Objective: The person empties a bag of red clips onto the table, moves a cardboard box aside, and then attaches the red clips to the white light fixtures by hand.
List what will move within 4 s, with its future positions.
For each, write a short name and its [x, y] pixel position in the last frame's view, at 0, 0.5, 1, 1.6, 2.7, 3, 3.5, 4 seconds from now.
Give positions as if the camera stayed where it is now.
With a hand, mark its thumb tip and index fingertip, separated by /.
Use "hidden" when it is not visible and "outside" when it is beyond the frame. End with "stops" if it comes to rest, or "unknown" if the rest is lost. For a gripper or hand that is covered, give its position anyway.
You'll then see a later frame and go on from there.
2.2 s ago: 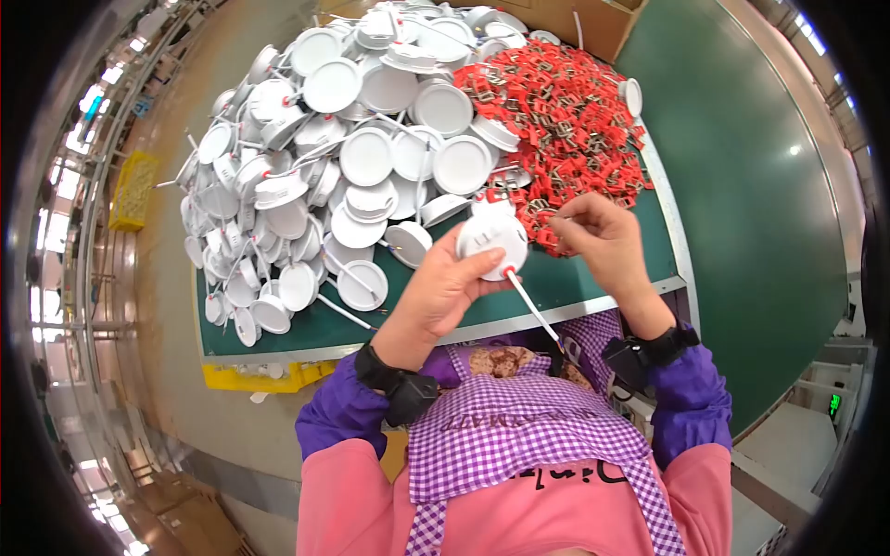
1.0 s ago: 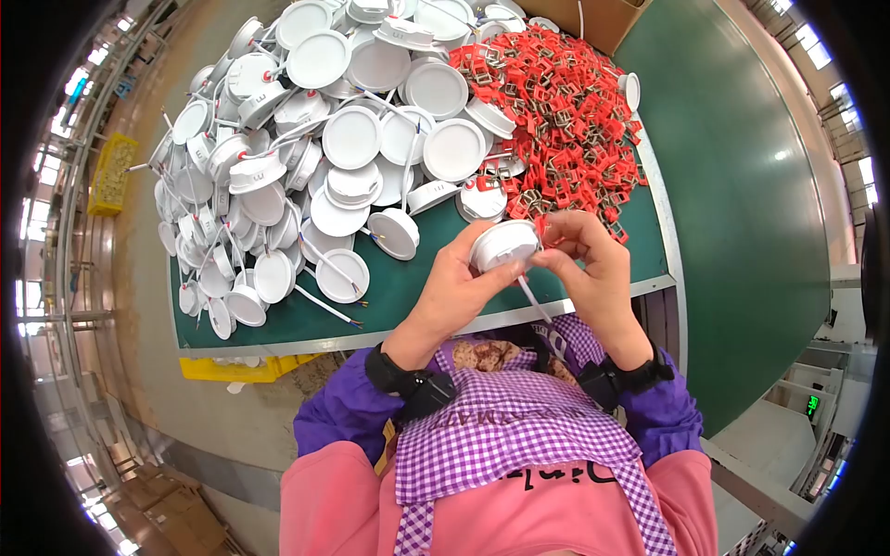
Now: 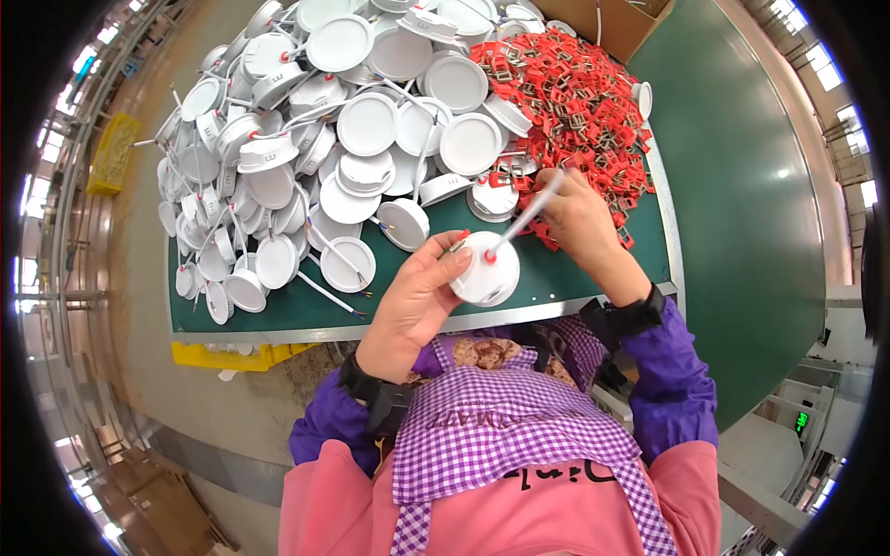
white round light fixture: [484, 268] [496, 235] [497, 235] [498, 240] hidden hidden hidden hidden
white round light fixture: [444, 188] [444, 188] [444, 188] [444, 188] [449, 188] [458, 191] [454, 196] [428, 197]
white round light fixture: [470, 143] [470, 143] [470, 143] [470, 143] [470, 143] [512, 168] [512, 168] [525, 171]
left hand: [462, 251]/[467, 227] [500, 241]/[481, 229] [506, 248]/[486, 233] [504, 258]/[492, 240] [415, 171]/[467, 193] [436, 183]/[466, 191] [431, 186]/[469, 197] [439, 208]/[447, 186]
right hand: [548, 210]/[541, 198] [541, 244]/[546, 235] [532, 246]/[539, 236] [526, 248]/[538, 245] [608, 143]/[603, 143] [557, 244]/[562, 228] [554, 242]/[560, 232] [579, 214]/[581, 211]

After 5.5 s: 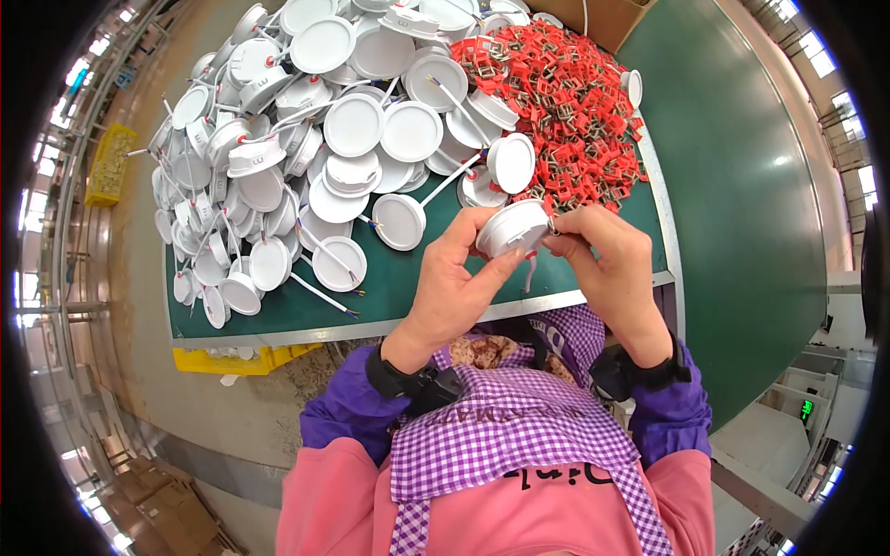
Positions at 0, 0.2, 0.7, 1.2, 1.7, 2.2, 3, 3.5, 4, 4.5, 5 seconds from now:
white round light fixture: [512, 229] [517, 247] [470, 228] [490, 241] [507, 263] [525, 282] [523, 274] [522, 271] [522, 269] [525, 273] [537, 282]
red spring clip: [551, 222] [559, 229] [504, 217] [522, 248] [534, 281] hidden hidden hidden hidden hidden hidden
red spring clip: hidden hidden hidden hidden [574, 226] [571, 229] [538, 255] [533, 255] [527, 260] [535, 262] [543, 271]
left hand: [521, 257]/[510, 220] [518, 273]/[512, 239] [478, 246]/[462, 206] [475, 249]/[478, 225] [505, 272]/[510, 251] [528, 284]/[530, 273] [528, 285]/[522, 270] [527, 283]/[520, 267] [529, 286]/[523, 268] [532, 291]/[522, 272] [553, 303]/[529, 281]
right hand: [556, 238]/[562, 227] [556, 254]/[561, 212] [582, 209]/[578, 193] [555, 237]/[556, 219] [575, 232]/[574, 226] [571, 240]/[570, 229] [552, 264]/[549, 251] [548, 267]/[541, 252] [555, 281]/[544, 265] [558, 290]/[546, 271] [552, 294]/[551, 252]

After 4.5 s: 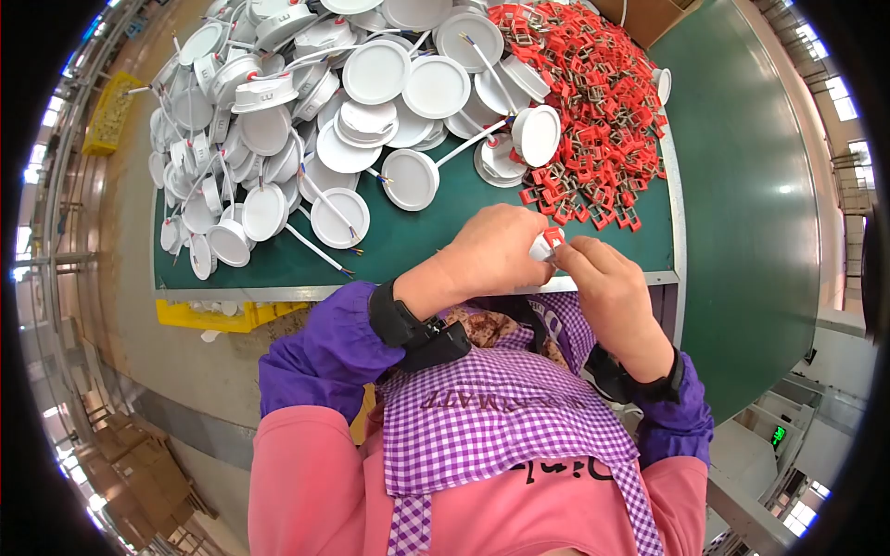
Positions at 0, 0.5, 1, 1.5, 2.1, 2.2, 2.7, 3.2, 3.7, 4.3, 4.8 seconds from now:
white round light fixture: [544, 249] [557, 260] [603, 218] hidden hidden hidden hidden hidden hidden hidden hidden
white round light fixture: [537, 135] [537, 135] [537, 135] [541, 144] [571, 112] [551, 101] [542, 178] [543, 183] [541, 194] [474, 254] [494, 235]
red spring clip: hidden hidden hidden hidden hidden hidden [629, 180] [590, 191] [584, 188] [509, 236] [494, 231]
left hand: [546, 270]/[537, 248] [568, 285]/[543, 259] [608, 220]/[581, 204] [532, 128]/[576, 121] [549, 126]/[600, 95] [565, 128]/[575, 80] [563, 190]/[557, 161] [570, 198]/[559, 165] [567, 213]/[559, 177] [502, 263]/[507, 213] [477, 225]/[481, 204]
right hand: [574, 272]/[565, 250] [568, 275]/[572, 231] [643, 202]/[649, 164] [611, 223]/[611, 214] [581, 216]/[578, 202] [588, 210]/[584, 200] [630, 182]/[633, 168] [590, 202]/[590, 193] [585, 204]/[591, 197] [528, 269]/[526, 229] [603, 203]/[606, 184]

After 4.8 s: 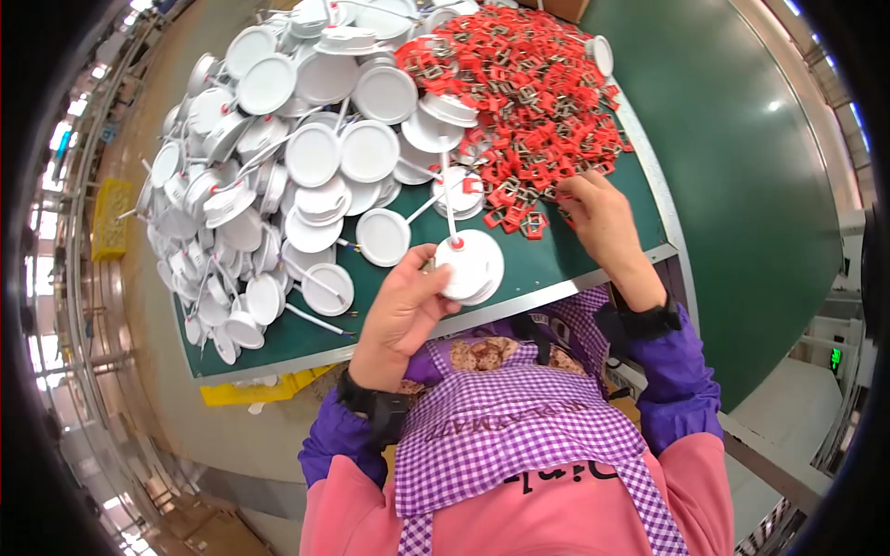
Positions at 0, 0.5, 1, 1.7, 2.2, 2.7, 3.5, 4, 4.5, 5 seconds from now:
white round light fixture: [469, 267] [473, 247] [478, 247] [507, 250] hidden hidden hidden hidden hidden hidden
white round light fixture: [382, 236] [382, 236] [382, 236] [382, 236] [389, 230] [404, 235] [459, 237] [460, 255] [465, 286] [452, 281]
red spring clip: hidden hidden hidden hidden hidden [525, 220] [490, 221] [491, 233] [482, 259] hidden
left hand: [439, 269]/[444, 243] [483, 257]/[464, 238] [492, 262]/[479, 241] [501, 299]/[491, 252] [411, 252]/[393, 205] [400, 246]/[390, 220] [463, 248]/[438, 228] [462, 271]/[443, 238] [476, 298]/[467, 247] [443, 298]/[432, 259]
right hand: [567, 202]/[563, 183] [525, 240]/[523, 226] [514, 255]/[519, 243] [532, 248]/[526, 217] [552, 171]/[555, 174] [528, 235]/[531, 216] [495, 239]/[498, 230] [489, 263]/[492, 219] [500, 258]/[497, 234] [529, 214]/[543, 200]

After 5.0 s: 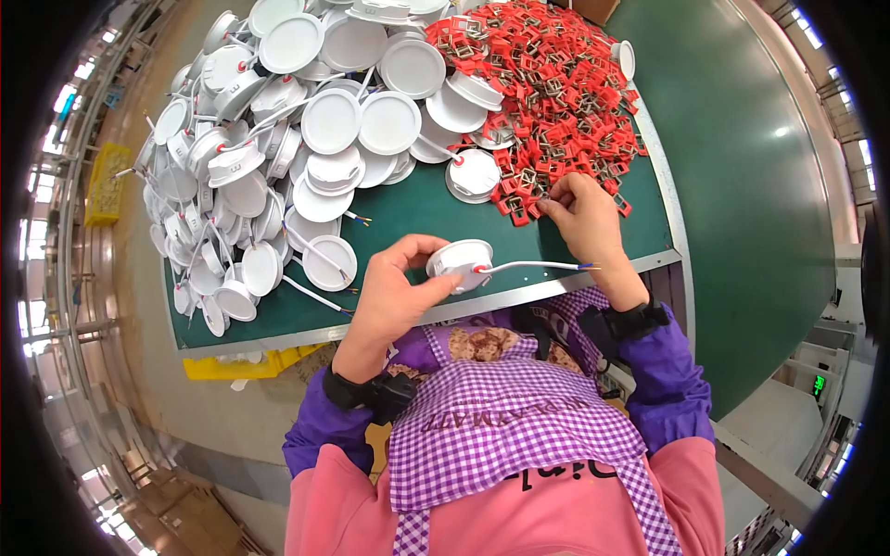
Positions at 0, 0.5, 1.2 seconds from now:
white round light fixture: [460, 265] [446, 238] [477, 231]
red spring clip: hidden [534, 204] [512, 211]
left hand: [452, 281]/[444, 240] [450, 257]/[436, 220] [491, 243]/[482, 217]
right hand: [543, 204]/[558, 193] [542, 209]/[545, 199] [519, 230]/[522, 219]

